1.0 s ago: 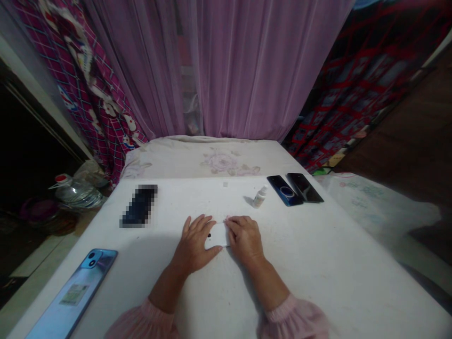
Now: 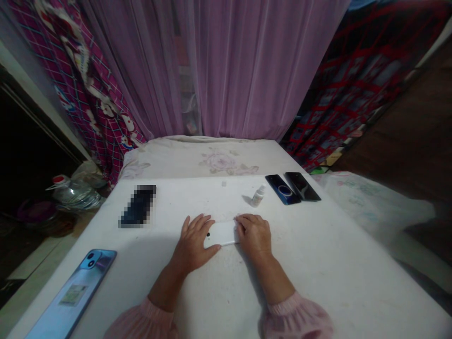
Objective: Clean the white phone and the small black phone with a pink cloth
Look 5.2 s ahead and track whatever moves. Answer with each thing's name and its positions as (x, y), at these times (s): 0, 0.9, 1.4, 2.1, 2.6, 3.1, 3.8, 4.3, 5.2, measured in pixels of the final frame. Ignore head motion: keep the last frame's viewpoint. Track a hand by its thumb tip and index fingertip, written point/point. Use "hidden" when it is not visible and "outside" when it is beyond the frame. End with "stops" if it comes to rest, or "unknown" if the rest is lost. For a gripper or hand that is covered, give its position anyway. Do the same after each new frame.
pink cloth: (237, 224) (232, 226) (236, 225) (236, 225) (236, 225) (225, 226) (228, 226) stops
right hand: (240, 224)/(234, 220) (234, 224)/(229, 221) (241, 223)/(235, 219) (240, 223)/(234, 220) (239, 222)/(234, 219) (228, 226)/(222, 222) (231, 224)/(225, 222) stops

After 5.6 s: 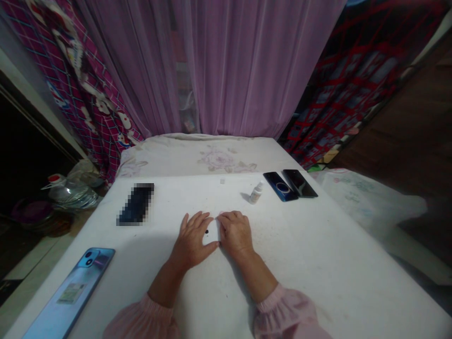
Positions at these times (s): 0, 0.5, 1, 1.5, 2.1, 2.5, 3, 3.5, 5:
white phone: (215, 231) (219, 230) (221, 229) (218, 225) (216, 225) (218, 223) (217, 223) (213, 223) (219, 222)
pink cloth: (227, 224) (228, 223) (234, 221) (231, 221) (225, 221) (229, 220) (227, 222) (218, 228) (232, 216)
left hand: (214, 240)/(213, 220) (215, 240)/(214, 220) (215, 239)/(213, 219) (209, 235)/(209, 215) (209, 235)/(208, 216) stops
right hand: (222, 224)/(216, 220) (230, 221)/(225, 218) (238, 219)/(231, 216) (236, 220)/(228, 216) (228, 224)/(220, 221) (233, 223)/(225, 220) (231, 225)/(224, 228) (222, 235)/(215, 240) (236, 218)/(229, 212)

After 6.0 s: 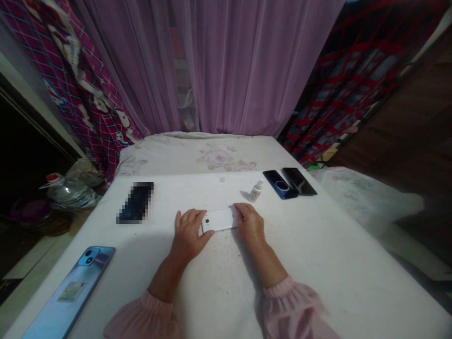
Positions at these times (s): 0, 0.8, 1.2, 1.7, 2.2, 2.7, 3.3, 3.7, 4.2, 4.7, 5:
white phone: (220, 219) (218, 221) (220, 221) (216, 221) (211, 223) (217, 222) (218, 221) (216, 221) (211, 222) (216, 222) (221, 225)
pink cloth: (235, 212) (228, 217) (231, 215) (226, 216) (216, 221) (225, 214) (228, 213) (224, 214) (216, 218) (222, 214) (231, 213)
right hand: (240, 211)/(232, 204) (231, 218)/(224, 215) (236, 219)/(227, 212) (230, 217)/(223, 209) (220, 220)/(216, 217) (229, 214)/(226, 212) (231, 213)/(229, 210) (228, 214)/(225, 212) (220, 218)/(217, 215) (225, 214)/(223, 211) (234, 211)/(231, 210)

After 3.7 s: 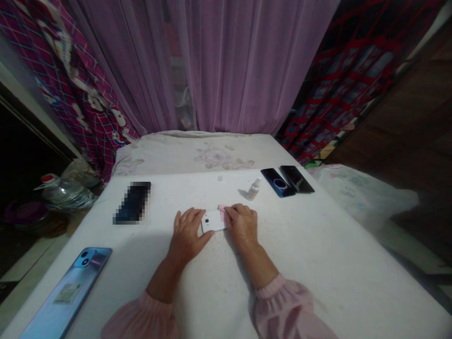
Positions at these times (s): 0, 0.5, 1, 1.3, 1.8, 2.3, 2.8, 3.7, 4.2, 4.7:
white phone: (214, 220) (210, 221) (214, 221) (219, 224) (217, 229) (216, 230) (217, 230) (222, 227) (221, 228) (224, 221)
pink cloth: (222, 213) (215, 217) (220, 213) (229, 211) (221, 216) (218, 219) (221, 222) (237, 220) (231, 224) (242, 216)
left hand: (208, 230)/(205, 212) (208, 230)/(206, 211) (208, 230)/(206, 211) (210, 235)/(208, 216) (216, 239)/(211, 221) (216, 239)/(211, 221) (216, 238)/(212, 221) (216, 239)/(211, 222) (216, 239)/(211, 221) (215, 230)/(211, 218)
right hand: (226, 212)/(223, 211) (218, 217)/(215, 214) (223, 212)/(221, 210) (232, 210)/(229, 208) (225, 216)/(223, 214) (222, 218)/(219, 216) (225, 222)/(221, 219) (241, 222)/(238, 218) (236, 224)/(231, 221) (248, 217)/(243, 212)

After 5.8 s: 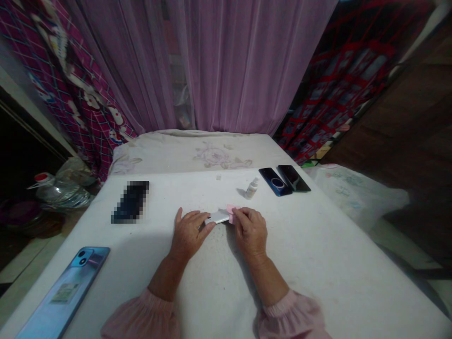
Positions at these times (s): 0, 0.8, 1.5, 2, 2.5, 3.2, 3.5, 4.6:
white phone: (220, 217) (221, 215) (216, 209) (216, 209) (216, 210) (214, 211) (212, 213) (230, 214)
pink cloth: (231, 213) (235, 210) (226, 198) (225, 198) (222, 199) (221, 201) (220, 202) (247, 200)
left hand: (211, 221)/(211, 216) (210, 219)/(211, 215) (201, 212)/(208, 205) (201, 213)/(209, 204) (206, 212)/(214, 203) (203, 212)/(208, 202) (200, 213)/(205, 209) (233, 232)/(221, 209)
right hand: (237, 216)/(232, 210) (240, 213)/(234, 206) (230, 199)/(226, 193) (228, 200)/(224, 195) (226, 201)/(221, 196) (227, 201)/(222, 196) (223, 203)/(218, 198) (254, 199)/(249, 195)

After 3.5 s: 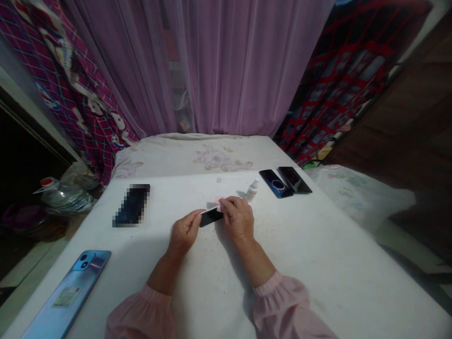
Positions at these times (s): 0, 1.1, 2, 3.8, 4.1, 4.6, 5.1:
white phone: (212, 216) (231, 217) (237, 214) (298, 179) (291, 168) (281, 175) (278, 179)
pink cloth: (220, 204) (247, 203) (221, 220) (247, 230) stops
left hand: (200, 215)/(205, 211) (233, 235)/(222, 212) (219, 227)/(221, 230) (232, 243)/(228, 230) (229, 243)/(228, 231) (229, 243)/(229, 233) (222, 238)/(222, 227)
right hand: (223, 206)/(218, 200) (254, 201)/(249, 197) (229, 221)/(221, 214) (297, 184)/(294, 178) (294, 176)/(292, 169) (282, 187)/(276, 180) (280, 193)/(276, 188)

